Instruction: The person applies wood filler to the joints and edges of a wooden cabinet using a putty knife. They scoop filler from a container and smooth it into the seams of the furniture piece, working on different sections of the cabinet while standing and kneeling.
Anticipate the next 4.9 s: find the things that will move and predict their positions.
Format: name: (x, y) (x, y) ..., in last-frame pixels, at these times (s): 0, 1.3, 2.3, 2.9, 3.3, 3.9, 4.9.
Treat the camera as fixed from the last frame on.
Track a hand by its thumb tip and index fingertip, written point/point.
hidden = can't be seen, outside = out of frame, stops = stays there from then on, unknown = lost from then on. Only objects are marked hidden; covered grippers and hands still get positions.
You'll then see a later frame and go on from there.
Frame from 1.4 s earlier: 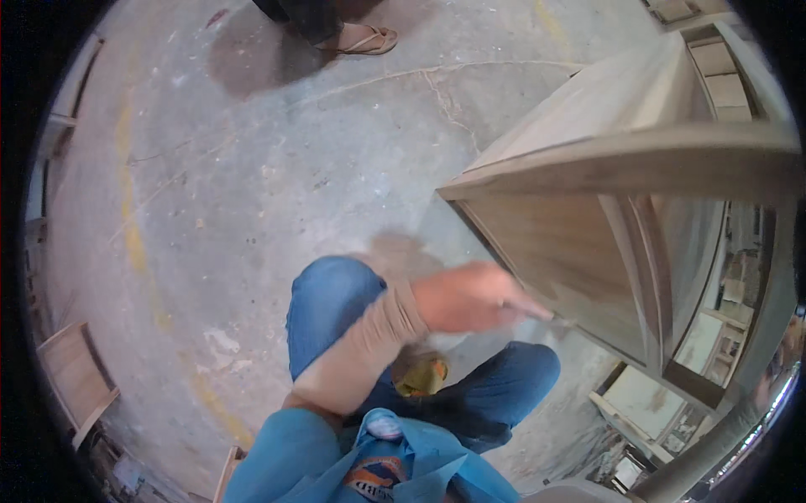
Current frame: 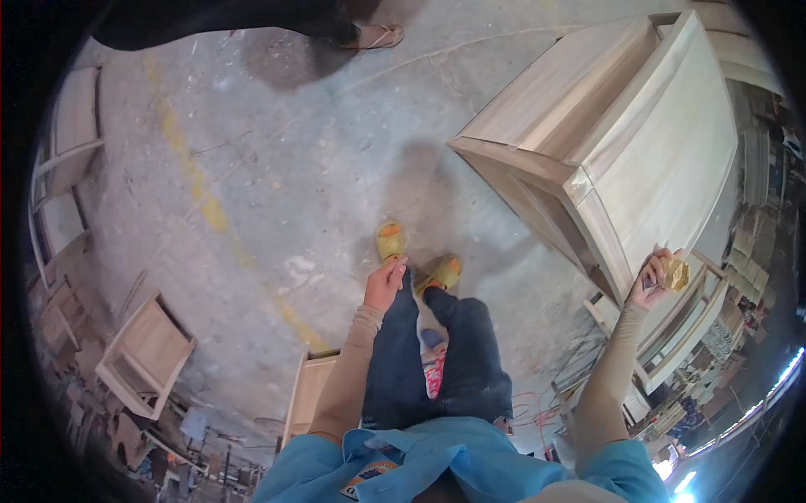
thin metal putty knife: (394, 264) (451, 131) (521, 148) (520, 159) (523, 163) (528, 163) (522, 146)
small yellowish wood filler container: (674, 273) (658, 234) (660, 256) stops
left hand: (402, 267)/(405, 261) (458, 142)/(457, 140) (508, 143)/(519, 148) (509, 149)/(504, 148) (510, 151)/(504, 149) (521, 148)/(515, 147) (514, 133)/(511, 135)
right hand: (677, 269)/(682, 247) (666, 222)/(649, 204) (671, 254)/(663, 232) (662, 244)/(661, 232) stops

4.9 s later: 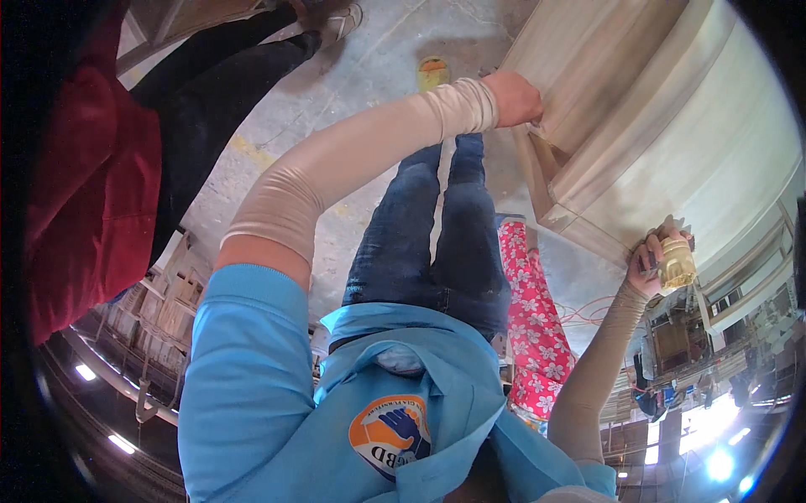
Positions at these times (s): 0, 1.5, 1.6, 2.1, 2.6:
thin metal putty knife: (535, 128) (525, 122) (515, 109) (462, 126) (433, 127)
left hand: (524, 116)/(523, 115) (518, 106)/(517, 105) (499, 93)/(505, 92) (452, 130)/(461, 124) (427, 135)/(435, 122)

